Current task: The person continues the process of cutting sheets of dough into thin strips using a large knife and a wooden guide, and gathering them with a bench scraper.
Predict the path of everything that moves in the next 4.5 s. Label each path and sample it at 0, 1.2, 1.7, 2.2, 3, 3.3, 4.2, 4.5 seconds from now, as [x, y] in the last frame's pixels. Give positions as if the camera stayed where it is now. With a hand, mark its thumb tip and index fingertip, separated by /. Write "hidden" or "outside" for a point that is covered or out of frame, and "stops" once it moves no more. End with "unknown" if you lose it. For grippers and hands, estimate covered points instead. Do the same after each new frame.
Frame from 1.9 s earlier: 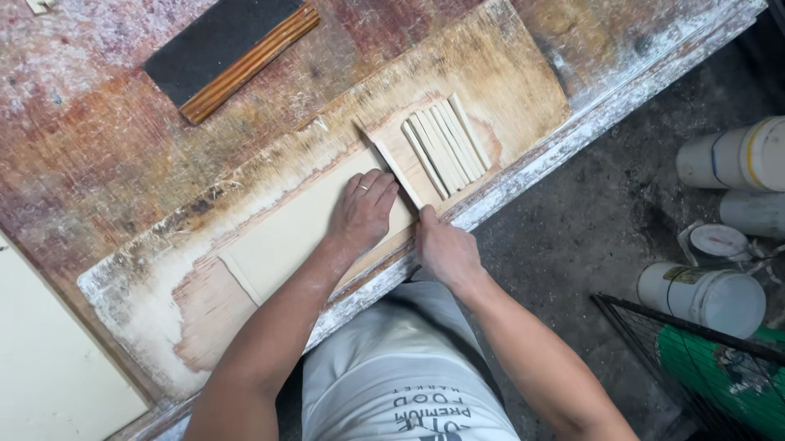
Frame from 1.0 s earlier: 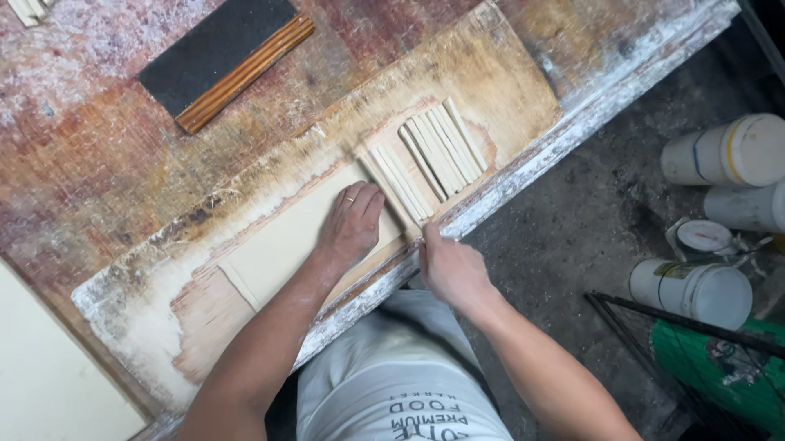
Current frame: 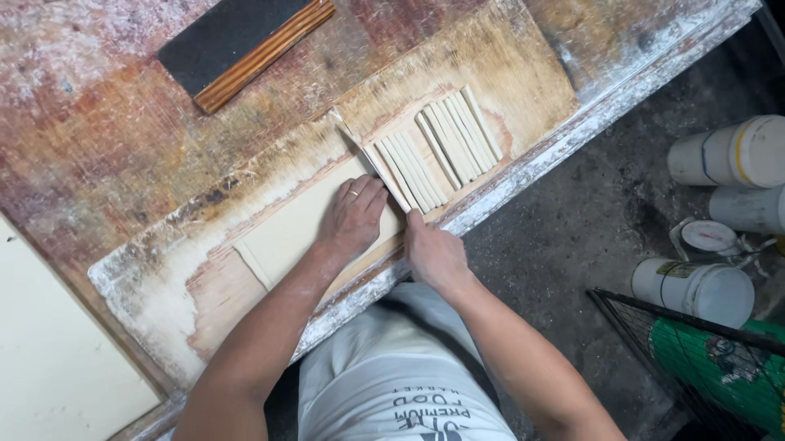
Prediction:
large knife with red and yellow handle: [390, 187] [379, 199] [388, 219] [376, 203] [385, 227] [384, 215] [371, 234] [372, 234]
narrow dough sheet: [314, 224] [307, 228] [305, 232] [304, 229] [305, 235] [308, 237] [298, 239] [301, 238]
left hand: [380, 211]/[388, 201] [369, 217]/[376, 212] [366, 219]/[371, 215] [364, 221]/[371, 214] [360, 224]/[366, 222] [358, 229]/[365, 221] [346, 233]/[350, 230] [344, 234]/[352, 227]
right hand: [410, 242]/[416, 241] [399, 250]/[406, 250] [413, 275]/[416, 274] [396, 253]/[402, 252] [408, 285]/[412, 278] [399, 272]/[408, 270] [396, 292]/[400, 291] [391, 284]/[398, 284]

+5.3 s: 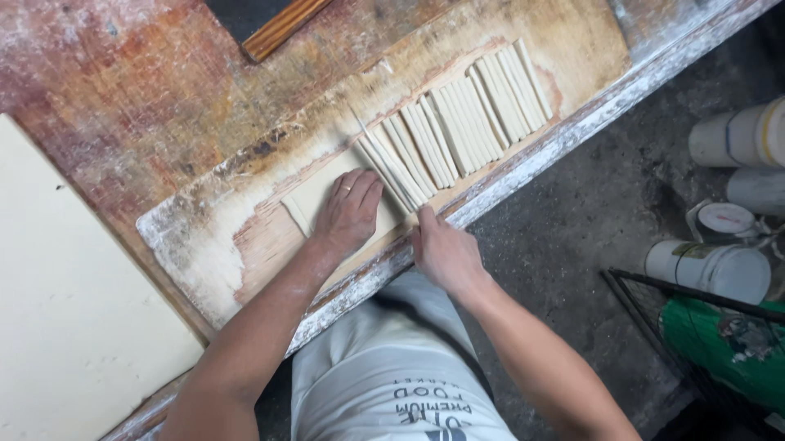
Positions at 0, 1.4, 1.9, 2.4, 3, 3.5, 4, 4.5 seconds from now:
large knife with red and yellow handle: [401, 181] [387, 212] [372, 206] [396, 195] [365, 201] [364, 203] [361, 205] [363, 210]
narrow dough sheet: [336, 203] [331, 212] [326, 216] [331, 214] [327, 214] [329, 218] stops
left hand: [374, 203]/[382, 194] [360, 210]/[364, 208] [359, 217]/[362, 214] [349, 218]/[357, 212] [351, 225]/[358, 214] [351, 221]/[358, 215] [345, 226]/[355, 218] [344, 230]/[352, 224]
right hand: [417, 240]/[424, 237] [415, 269]/[417, 266] [394, 259]/[400, 256] [407, 250]/[415, 248] [386, 253]/[393, 250] [387, 256]/[394, 254] [382, 257]/[389, 255] [386, 263]/[392, 258]

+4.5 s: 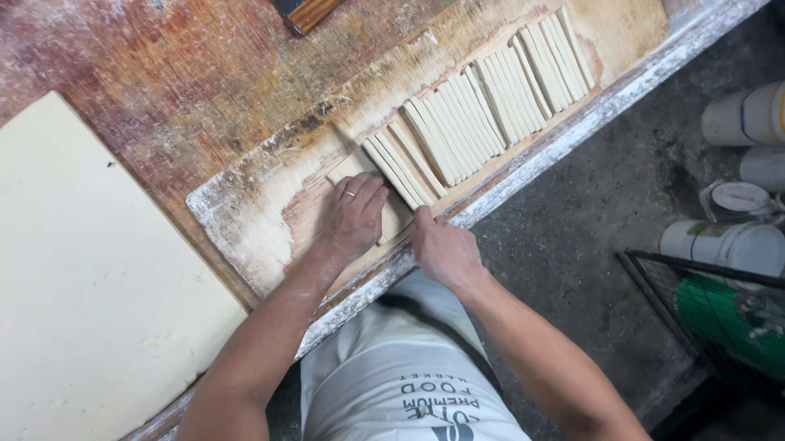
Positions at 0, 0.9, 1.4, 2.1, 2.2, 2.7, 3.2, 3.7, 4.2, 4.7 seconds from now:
large knife with red and yellow handle: [395, 187] [383, 193] [383, 199] [375, 202] [378, 200] [384, 221] [392, 214] [376, 228] [400, 214] [377, 234]
narrow dough sheet: [365, 197] [362, 204] [363, 204] [357, 206] [360, 202] [362, 205] [362, 208] stops
left hand: [379, 206]/[386, 200] [372, 215]/[380, 208] [371, 216]/[377, 210] [365, 219]/[369, 211] [365, 220]/[371, 209] [363, 224]/[367, 218] [362, 226]/[366, 219] [368, 229]/[369, 227] [362, 231]/[364, 224] [363, 232]/[363, 230]
right hand: [419, 239]/[424, 235] [410, 249]/[415, 244] [408, 250]/[414, 250] [403, 253]/[408, 248] [405, 248]/[409, 242] [417, 279]/[421, 275] [414, 260]/[419, 257] [412, 278]/[413, 277] [419, 256]/[423, 252] [414, 282]/[417, 277]

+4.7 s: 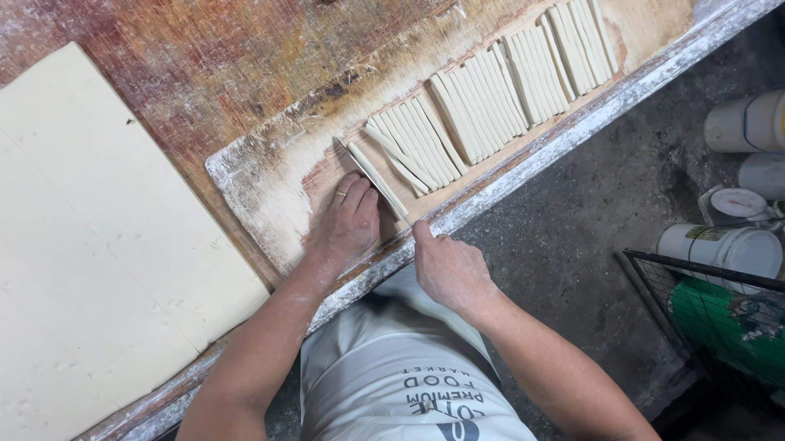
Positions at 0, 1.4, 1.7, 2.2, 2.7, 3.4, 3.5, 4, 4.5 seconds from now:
large knife with red and yellow handle: [392, 206] [599, 19] outside outside stops
bench scraper with wooden handle: outside outside outside outside [451, 6] [568, 122] [559, 123] [520, 104] [509, 63]
large batch of dough strips: [527, 77] [527, 77] [527, 77] [527, 77] [527, 77] [527, 77] [527, 77] [526, 66] [515, 25]
small dough scrap: hidden [539, 19] outside hidden hidden hidden hidden hidden hidden
left hand: [376, 207]/[376, 205] [530, 36]/[527, 31] outside [350, 47]/[340, 5] [443, 58]/[443, 49] [571, 200]/[565, 180] [571, 202]/[564, 183] [488, 197]/[484, 183] [361, 213]/[341, 196]
right hand: [425, 259]/[427, 255] [568, 69]/[573, 77] [625, 21]/[628, 28] [562, 31]/[565, 0] [502, 78]/[485, 59] [602, 140]/[598, 135] [593, 142]/[587, 137] [540, 111]/[536, 119] [532, 87]/[531, 86]

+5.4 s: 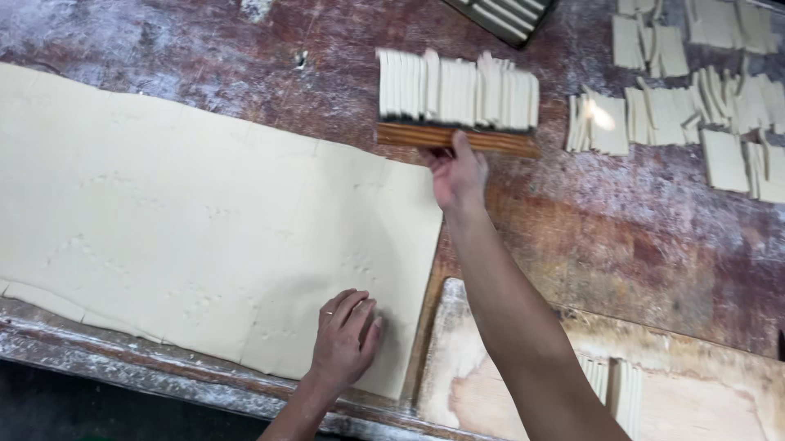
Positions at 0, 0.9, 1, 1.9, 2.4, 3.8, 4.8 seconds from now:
bench scraper with wooden handle: [457, 123] outside outside [535, 347] [378, 160] [541, 235] [541, 235]
large batch of dough strips: [457, 91] hidden hidden hidden [432, 77] stops
small batch of dough strips: [611, 390] [611, 390] [611, 390] [539, 335] [366, 140] hidden hidden
left hand: [377, 326]/[374, 309] [488, 384]/[482, 359] [497, 386]/[493, 361] [386, 364]/[390, 346] [284, 297]/[294, 284] [406, 324]/[407, 311] [266, 375]/[293, 337]
right hand: [459, 140]/[451, 144] outside outside [525, 371]/[525, 369] [389, 190]/[394, 189] [440, 226]/[440, 222] [414, 334]/[416, 343]

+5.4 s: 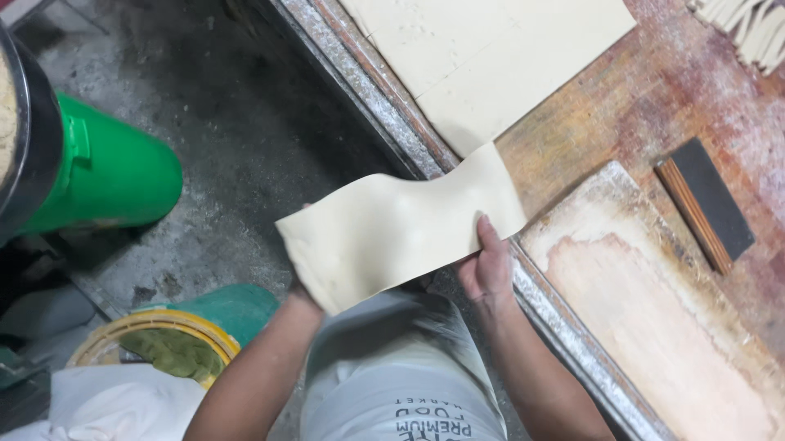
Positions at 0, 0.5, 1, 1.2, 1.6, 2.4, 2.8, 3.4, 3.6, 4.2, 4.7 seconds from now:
narrow dough sheet: [399, 230] [546, 226] [607, 267] [615, 275] [610, 264] [599, 256] [596, 252] [603, 255] [587, 242] [567, 230] [561, 224]
worn wooden cutting board: [650, 321] [650, 321] [650, 321] [650, 321] [650, 321] [650, 321] [650, 321] [676, 243] [655, 232] [594, 216] [565, 199]
left hand: [323, 168]/[362, 160] [504, 167]/[535, 183] [551, 233]/[536, 190] [552, 252]/[559, 214] [535, 234]/[545, 208] [506, 199]/[502, 178] [572, 250]/[587, 212] [596, 309]/[637, 275] [579, 294]/[623, 259] [563, 255]/[564, 218] [510, 234]/[499, 219]
right hand: [481, 216]/[482, 203] [650, 266]/[669, 255] [718, 336]/[725, 331] [713, 322]/[724, 304] [699, 313]/[705, 296] [704, 311]/[720, 299] [682, 292]/[696, 281] [621, 218]/[627, 189] [616, 206]/[620, 179] [593, 196]/[601, 170] [553, 203]/[546, 179]

